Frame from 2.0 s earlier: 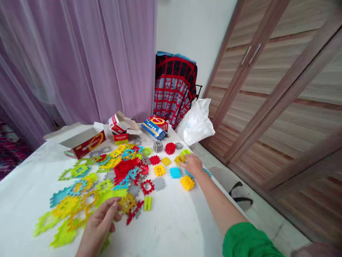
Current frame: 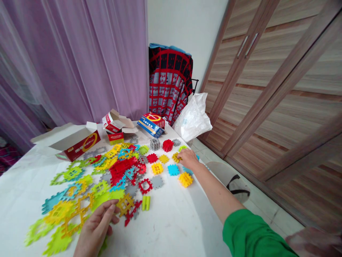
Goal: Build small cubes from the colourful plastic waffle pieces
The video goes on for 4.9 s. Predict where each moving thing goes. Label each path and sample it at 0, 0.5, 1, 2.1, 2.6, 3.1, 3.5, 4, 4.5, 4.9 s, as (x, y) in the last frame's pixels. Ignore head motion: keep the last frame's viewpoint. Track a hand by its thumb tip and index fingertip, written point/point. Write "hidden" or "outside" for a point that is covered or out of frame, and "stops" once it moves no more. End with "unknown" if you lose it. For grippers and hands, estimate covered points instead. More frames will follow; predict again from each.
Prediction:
yellow waffle frame piece: (84, 203) (84, 203) (84, 203) (84, 203) (84, 203) (87, 203) (89, 202) (92, 202) (117, 199) (130, 198)
left hand: (117, 206)/(118, 204) (117, 206)/(118, 203) (117, 206)/(118, 203) (89, 205)/(90, 199) (64, 220)/(69, 214) (50, 222)/(57, 215) (89, 214)/(91, 207) (89, 200)/(95, 200) (112, 202)/(111, 197) (124, 196)/(122, 194)
right hand: (181, 160)/(178, 160) (181, 159)/(178, 159) (186, 157)/(181, 155) (163, 195)/(157, 195) (162, 197)/(158, 198) (162, 198)/(159, 199) (162, 198)/(159, 198) (162, 198)/(158, 199) (162, 198)/(158, 199) (163, 195)/(158, 193)

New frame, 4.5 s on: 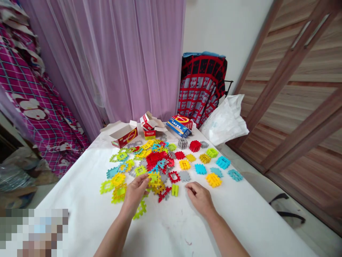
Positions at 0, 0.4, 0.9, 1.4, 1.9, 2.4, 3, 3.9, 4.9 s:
yellow waffle frame piece: (153, 179) (163, 181) (174, 185) (173, 184) (172, 187) (209, 154) (207, 155) stops
left hand: (152, 178)/(149, 176) (161, 176)/(158, 176) (167, 179)/(167, 181) (169, 180)/(167, 183) (170, 182)/(167, 185) (157, 176)/(156, 178) (147, 174)/(144, 175) (148, 174)/(146, 177) (134, 173)/(134, 174)
right hand: (190, 189)/(185, 189) (191, 185)/(186, 183) (178, 185)/(177, 180) (179, 186)/(178, 179) (175, 193)/(169, 179) (213, 160)/(206, 150) (212, 159)/(205, 152) (210, 160)/(203, 153) (191, 178)/(185, 177)

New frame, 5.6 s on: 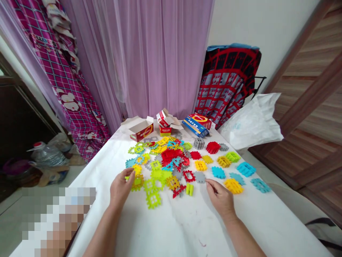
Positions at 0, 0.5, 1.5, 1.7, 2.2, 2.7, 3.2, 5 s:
lime green waffle window piece: (154, 200) (154, 200) hidden hidden (177, 174) (187, 181) (187, 181) (233, 153)
left hand: (133, 172)/(133, 171) (153, 188)/(153, 186) (159, 182)/(159, 176) (158, 176)/(158, 177) (176, 172)/(171, 174) (184, 179)/(180, 182) (186, 184)/(180, 186) unknown
right hand: (208, 184)/(204, 182) (209, 183)/(204, 181) (208, 184)/(202, 180) (209, 183)/(203, 180) (199, 179)/(194, 175) (195, 178)/(189, 173) (191, 187)/(187, 173) (240, 158)/(231, 149)

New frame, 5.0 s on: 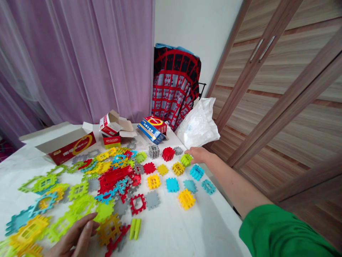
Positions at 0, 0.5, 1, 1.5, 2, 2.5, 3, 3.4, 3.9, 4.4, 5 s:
lime green waffle frame piece: (62, 227) (62, 227) (62, 227) hidden hidden hidden hidden hidden hidden (106, 215) (122, 221)
right hand: (192, 163)/(185, 154) (195, 162)/(185, 154) (194, 156)/(189, 153) (158, 181)/(153, 181) (94, 229)/(106, 214) (100, 221)/(105, 218) (122, 199)/(119, 195) (103, 238)/(102, 232) (111, 235)/(103, 238) (119, 221)/(118, 210) (130, 215)/(124, 209)

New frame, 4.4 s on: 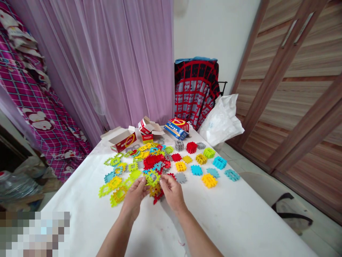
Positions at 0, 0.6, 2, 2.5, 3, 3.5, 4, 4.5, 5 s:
lime green waffle frame piece: (152, 178) (162, 182) (178, 179) (213, 153) (210, 150) stops
left hand: (148, 178)/(147, 181) (155, 181)/(154, 180) (155, 181)/(154, 185) (146, 183)/(145, 184) stops
right hand: (161, 181)/(159, 176) (168, 177)/(163, 175) (181, 185)/(176, 172) (208, 156)/(215, 152) (208, 150)/(217, 149) (207, 151)/(215, 149) (220, 149)/(216, 150) (217, 153)/(214, 156) (216, 154)/(212, 156)

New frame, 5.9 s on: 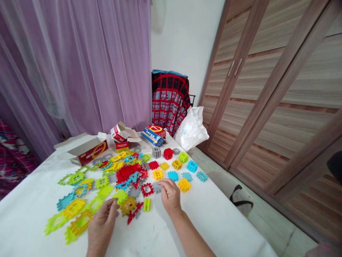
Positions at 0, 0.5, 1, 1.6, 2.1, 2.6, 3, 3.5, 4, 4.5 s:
dark yellow waffle frame piece: (80, 223) (80, 223) (80, 223) (83, 226) (104, 218) stops
left hand: (118, 202)/(117, 202) (108, 217)/(110, 216) (85, 232)/(85, 223) (85, 227)/(80, 218) (106, 217)/(107, 205) (124, 171)/(124, 165) (113, 188)/(116, 186) (94, 208)/(96, 208) (94, 210)/(95, 204) (103, 197)/(100, 201)
right hand: (166, 186)/(157, 185) (162, 193)/(154, 193) (163, 193)/(156, 192) (164, 193)/(156, 193) (164, 194)/(156, 194) (164, 194)/(156, 195) (161, 196)/(153, 197) stops

